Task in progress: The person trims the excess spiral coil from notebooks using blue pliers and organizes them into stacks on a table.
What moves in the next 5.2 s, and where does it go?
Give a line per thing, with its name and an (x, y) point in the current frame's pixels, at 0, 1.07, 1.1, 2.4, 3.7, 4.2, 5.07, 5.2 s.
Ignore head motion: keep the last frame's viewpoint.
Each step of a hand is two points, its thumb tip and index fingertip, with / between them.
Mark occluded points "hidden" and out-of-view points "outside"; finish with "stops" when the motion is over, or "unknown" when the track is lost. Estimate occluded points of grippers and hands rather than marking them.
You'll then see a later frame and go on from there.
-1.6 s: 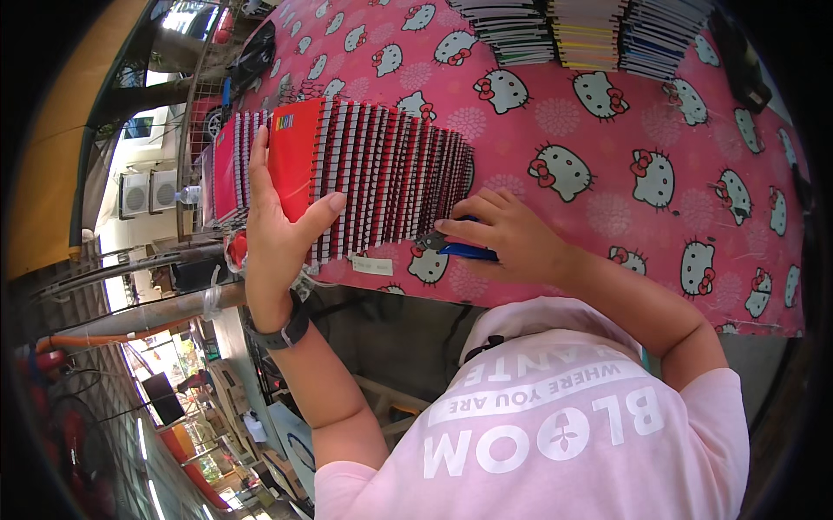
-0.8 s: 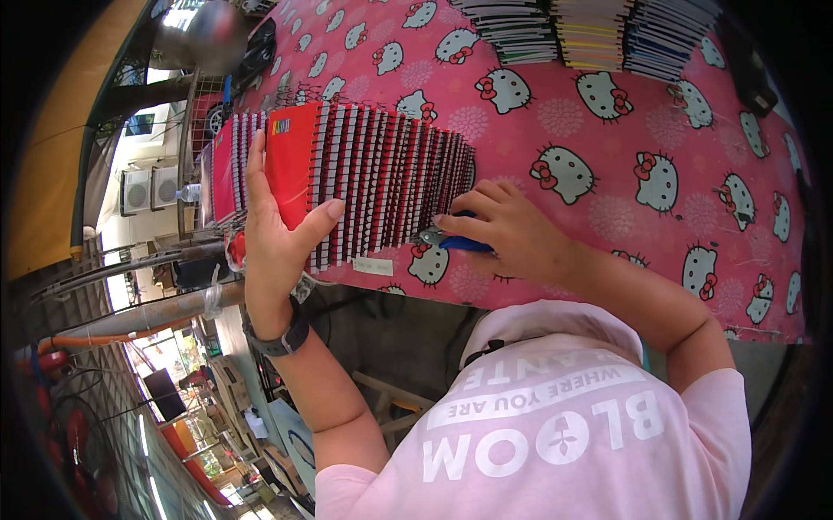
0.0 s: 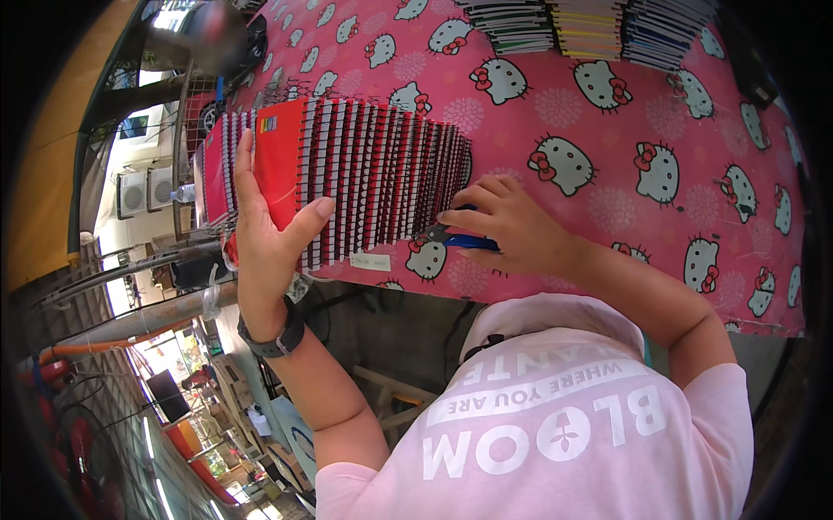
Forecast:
blue-handled pliers: (458, 239) (452, 239) (461, 233) (466, 230) (459, 226) (468, 228) (471, 223) (475, 227)
right hand: (470, 251)/(448, 221) (461, 255)/(450, 232) (461, 253)/(451, 230) (472, 244)/(458, 216) (466, 232)/(470, 218) (468, 241)/(465, 213) stops

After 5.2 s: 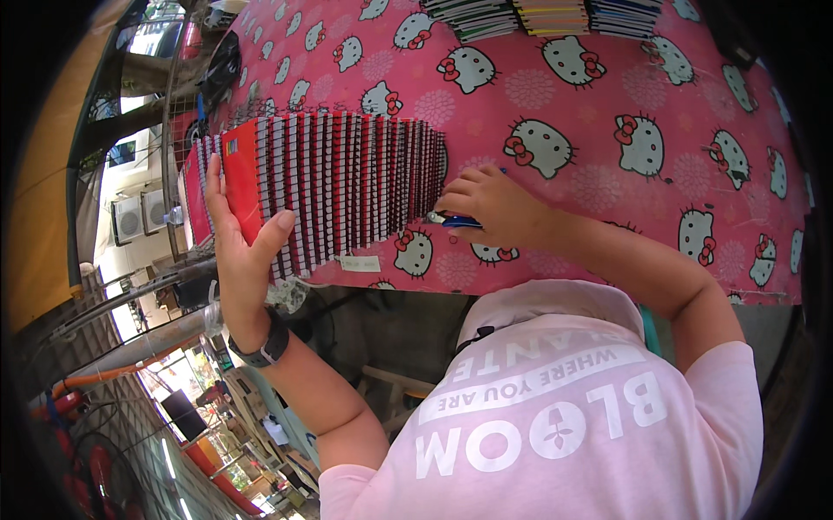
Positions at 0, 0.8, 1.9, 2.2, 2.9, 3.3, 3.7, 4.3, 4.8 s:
blue-handled pliers: (456, 221) (453, 219) (454, 219) (456, 213) (456, 218) (457, 216) (458, 211) (476, 222) (459, 218)

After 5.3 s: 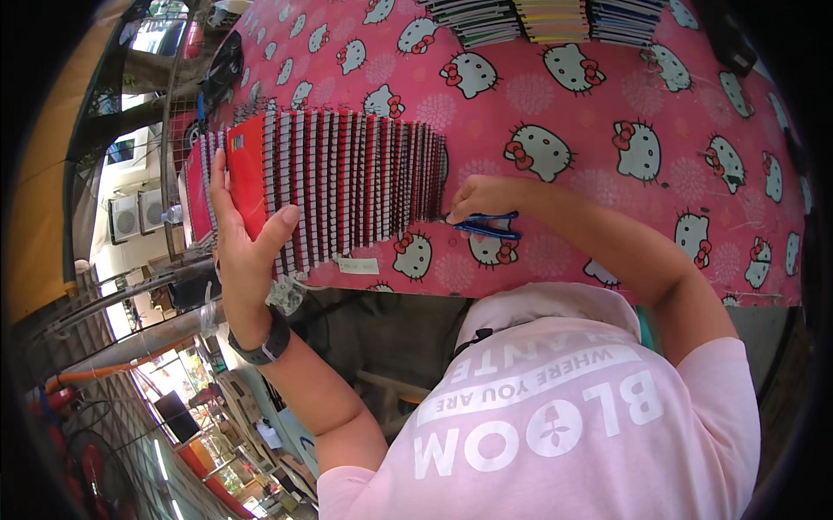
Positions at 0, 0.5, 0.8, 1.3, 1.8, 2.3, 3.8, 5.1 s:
blue-handled pliers: (479, 225) (458, 220) (461, 220) (484, 218) (458, 222) (456, 221) (451, 216) (508, 164)
right hand: (455, 228)/(457, 229) (463, 233)/(456, 217) (465, 231)/(456, 215) (454, 224)/(454, 222) (464, 235)/(459, 216) (463, 229)/(455, 214) (465, 231)/(457, 216) (507, 174)/(503, 153)

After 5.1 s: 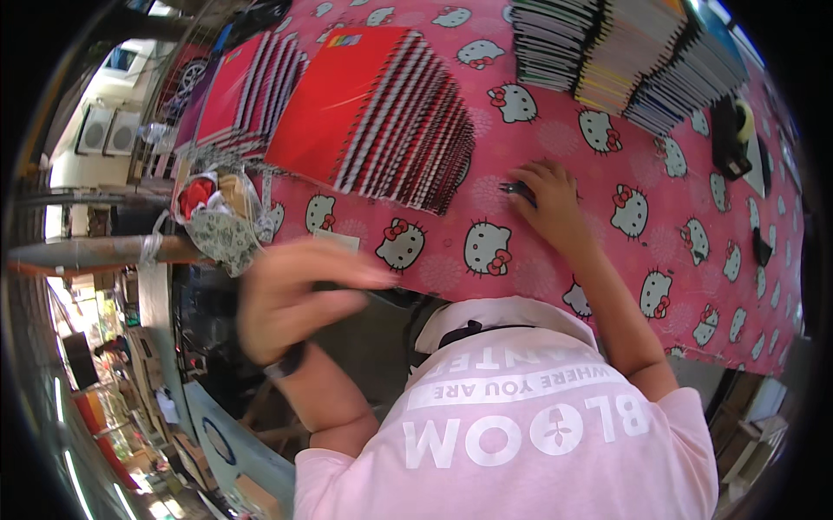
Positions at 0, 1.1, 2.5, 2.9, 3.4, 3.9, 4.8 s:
blue-handled pliers: (519, 190) (530, 204) (530, 204) (530, 204) (530, 204) (530, 204) (583, 80)
stack of red spiral notebooks: (377, 120) (377, 120) (420, 118) (407, 126) (419, 109) stops
left hand: (364, 309)/(376, 268) (326, 274)/(322, 268) (415, 179)/(400, 150) (422, 216)/(408, 190) (415, 302)/(414, 295) (444, 345)/(451, 326) (402, 166)/(369, 166)
right hand: (513, 199)/(516, 180) (525, 187)/(516, 180) (504, 176)/(496, 169) (483, 140)/(462, 142) (507, 179)/(514, 152) (527, 230)/(531, 171) (562, 127)/(552, 81)

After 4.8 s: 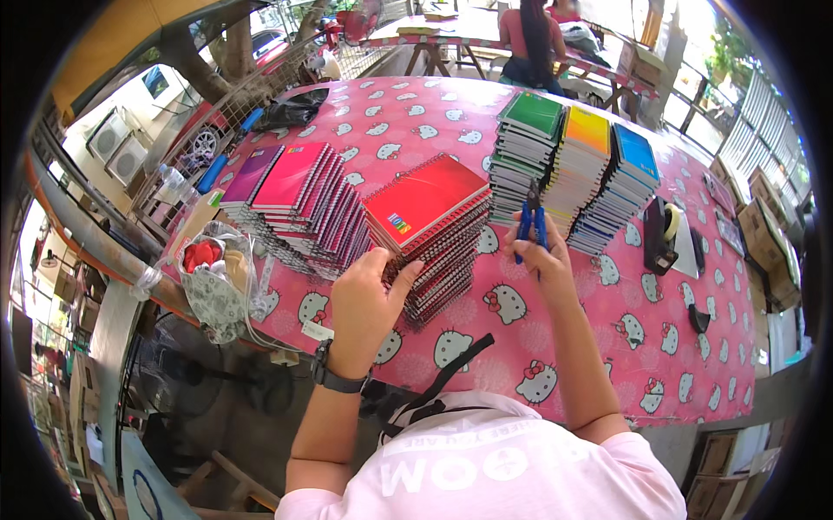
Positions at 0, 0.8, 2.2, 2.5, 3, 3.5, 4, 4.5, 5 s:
blue-handled pliers: (532, 218) (453, 274) (524, 329) (508, 319) (501, 326) (492, 332) (474, 341) stops
left hand: (419, 265)/(395, 263) (415, 280)/(395, 255) (398, 382)/(404, 373) (333, 397)/(330, 378) (371, 487)/(376, 490) (376, 443)/(394, 425) (374, 405)/(381, 395) (387, 384)/(394, 376) (395, 377)/(400, 369)
right hand: (518, 250)/(515, 220) (468, 295)/(466, 262) (515, 339)/(521, 316) (505, 327)/(509, 307) (498, 337)/(500, 314) (487, 345)/(491, 322) (469, 352)/(474, 329) stops

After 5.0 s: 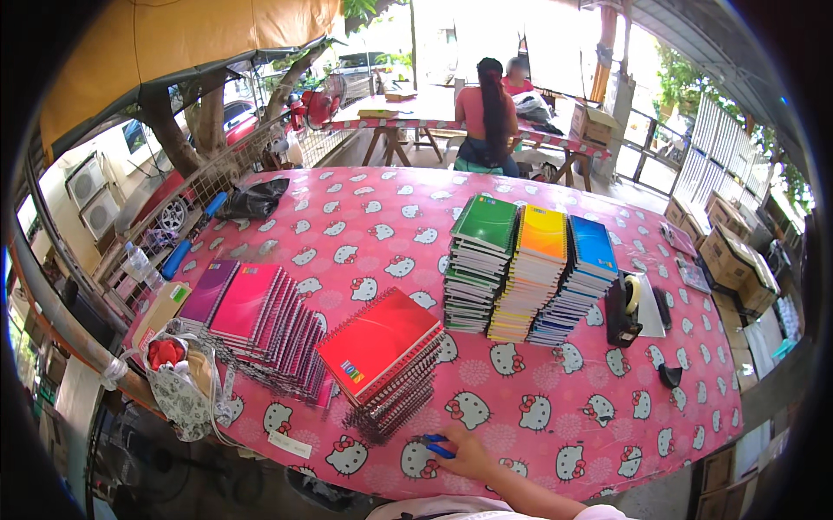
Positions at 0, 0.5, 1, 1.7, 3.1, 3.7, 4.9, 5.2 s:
blue-handled pliers: (436, 445) (437, 442) (432, 443) (432, 440) (409, 409) (416, 407) (408, 413) (406, 415)
left hand: (364, 483)/(369, 475) (381, 468)/(386, 460) (381, 466)/(385, 461) (367, 501)/(370, 499) (346, 393)/(355, 397) (335, 390)/(353, 398) (328, 388)/(347, 395) (325, 387)/(345, 395)
right hand: (433, 457)/(436, 433) (435, 453)/(440, 431) (429, 454)/(433, 431) (432, 451)/(434, 430) (418, 426)/(419, 396) (423, 427)/(422, 397) stops

